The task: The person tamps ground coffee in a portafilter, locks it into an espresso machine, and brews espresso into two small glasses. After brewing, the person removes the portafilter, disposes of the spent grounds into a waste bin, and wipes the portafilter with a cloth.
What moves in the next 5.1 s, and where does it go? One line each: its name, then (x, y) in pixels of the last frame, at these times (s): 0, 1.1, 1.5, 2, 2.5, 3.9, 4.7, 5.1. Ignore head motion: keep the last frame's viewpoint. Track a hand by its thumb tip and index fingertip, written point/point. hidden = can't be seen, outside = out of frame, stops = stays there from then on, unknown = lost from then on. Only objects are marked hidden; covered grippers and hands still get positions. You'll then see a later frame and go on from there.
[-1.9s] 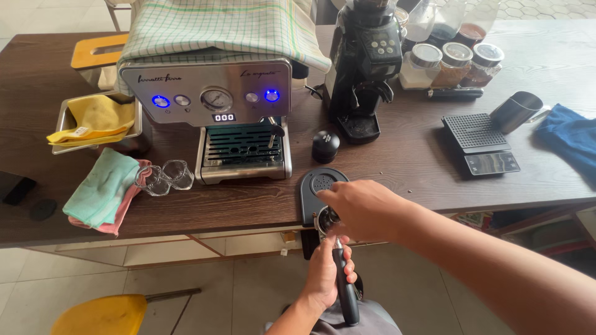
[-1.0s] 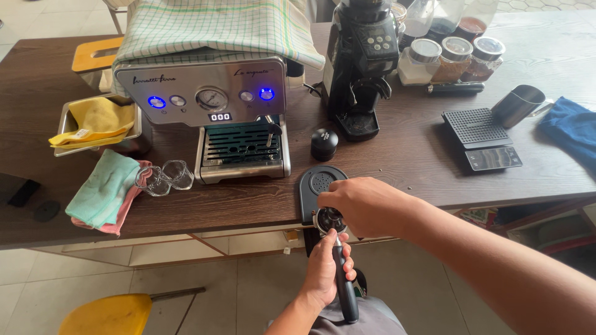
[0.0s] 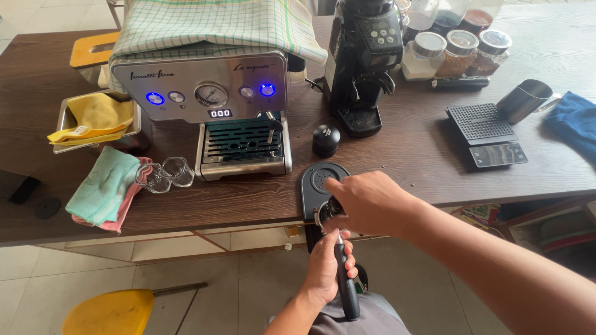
portafilter with black handle: (338, 244) (339, 245) (338, 244) (338, 245) (338, 244) (338, 245) (331, 240) (291, 259)
black coffee tamper: (333, 207) (342, 193) (339, 205) (335, 206) (336, 207) (333, 207) (341, 170) (329, 177)
left hand: (334, 230)/(346, 236) (347, 237)/(348, 237) (345, 232)/(344, 244) (345, 232)/(344, 242) (345, 233)/(344, 243) (343, 232)/(344, 242) (344, 234)/(339, 248) (309, 259)/(308, 251)
right hand: (334, 229)/(347, 199) (336, 194)/(359, 179) (331, 215)/(346, 199) (329, 218)/(340, 199) (333, 226)/(341, 197) (323, 213)/(353, 202) (332, 168)/(357, 158) (322, 171)/(340, 159)

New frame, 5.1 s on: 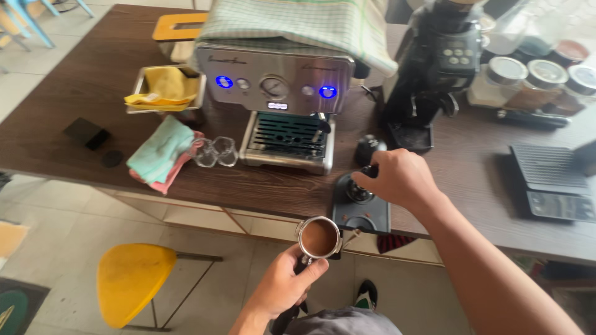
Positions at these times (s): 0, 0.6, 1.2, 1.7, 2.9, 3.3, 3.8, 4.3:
portafilter with black handle: (308, 258) (285, 267) (266, 266) (260, 285) outside outside (307, 333) (288, 306)
left hand: (326, 262)/(326, 253) (303, 275)/(302, 264) (280, 272)/(285, 265) (276, 288)/(277, 293) outside outside outside/(325, 329) (305, 315)/(306, 309)
right hand: (356, 178)/(378, 169) (352, 175)/(375, 165) (364, 241)/(369, 208) (359, 250)/(353, 216) (351, 304)/(335, 273) (362, 248)/(365, 218) (357, 291)/(346, 269) (346, 273)/(355, 231)

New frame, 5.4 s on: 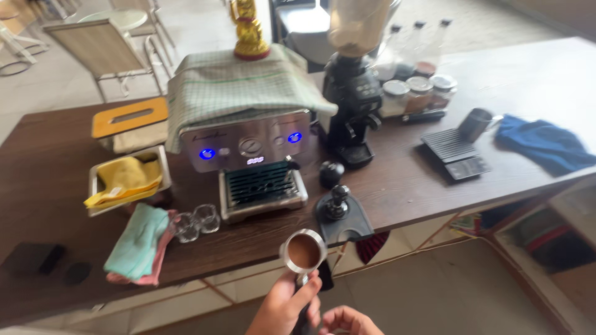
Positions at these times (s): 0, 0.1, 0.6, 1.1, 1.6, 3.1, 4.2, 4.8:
portafilter with black handle: (303, 272) (309, 261) (319, 237) (326, 252) (296, 272) hidden (307, 281) (306, 280)
left hand: (316, 282)/(317, 278) (323, 270)/(323, 262) (328, 241)/(331, 233) (217, 142)/(169, 97) (267, 140)/(243, 100) (215, 157)/(192, 120) (221, 151)/(194, 114) (222, 152)/(196, 115)
right hand: (330, 330)/(325, 319) (322, 329)/(318, 310) (321, 281)/(315, 279) (321, 286)/(320, 286) (288, 310)/(288, 308) unknown

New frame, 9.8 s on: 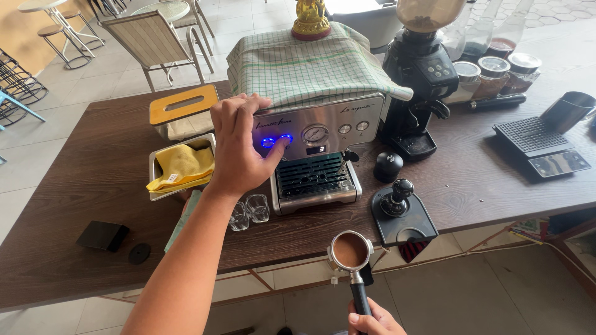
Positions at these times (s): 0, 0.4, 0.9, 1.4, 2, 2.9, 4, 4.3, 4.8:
portafilter with black handle: (356, 275) (355, 275) (355, 274) (354, 271) (339, 273) (327, 244) hidden hidden hidden
left hand: (286, 141)/(265, 101) (285, 141)/(266, 102) (285, 140)/(265, 101) (284, 141)/(265, 102) (279, 141)/(260, 101) (289, 146)/(272, 114) (264, 105)/(245, 76) (266, 101)/(246, 72) (268, 134)/(250, 122)
right hand: (352, 316)/(355, 315) (352, 315)/(355, 316) (352, 313)/(355, 316) (350, 311)/(352, 312) (329, 311)/(331, 313) (307, 278)/(311, 279) unknown

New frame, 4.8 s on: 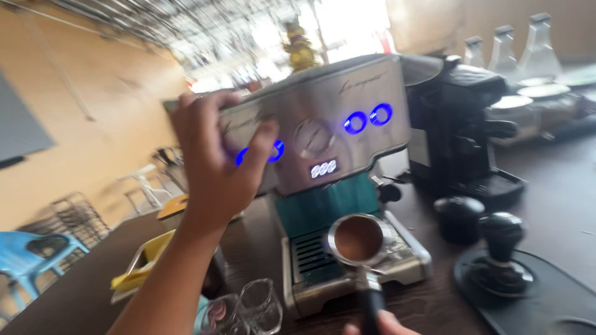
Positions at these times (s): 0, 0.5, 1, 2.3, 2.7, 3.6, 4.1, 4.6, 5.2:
portafilter with black handle: hidden (326, 273) (319, 259) (315, 256) (312, 258) (343, 273) (339, 269) (335, 282) (341, 276)
left hand: (270, 131)/(239, 110) (302, 188)/(262, 175) (295, 201)/(261, 175) (301, 195)/(263, 169) (299, 198)/(263, 172) (299, 208)/(253, 180) (295, 201)/(253, 172) (278, 193)/(240, 168) (286, 191)/(242, 166)

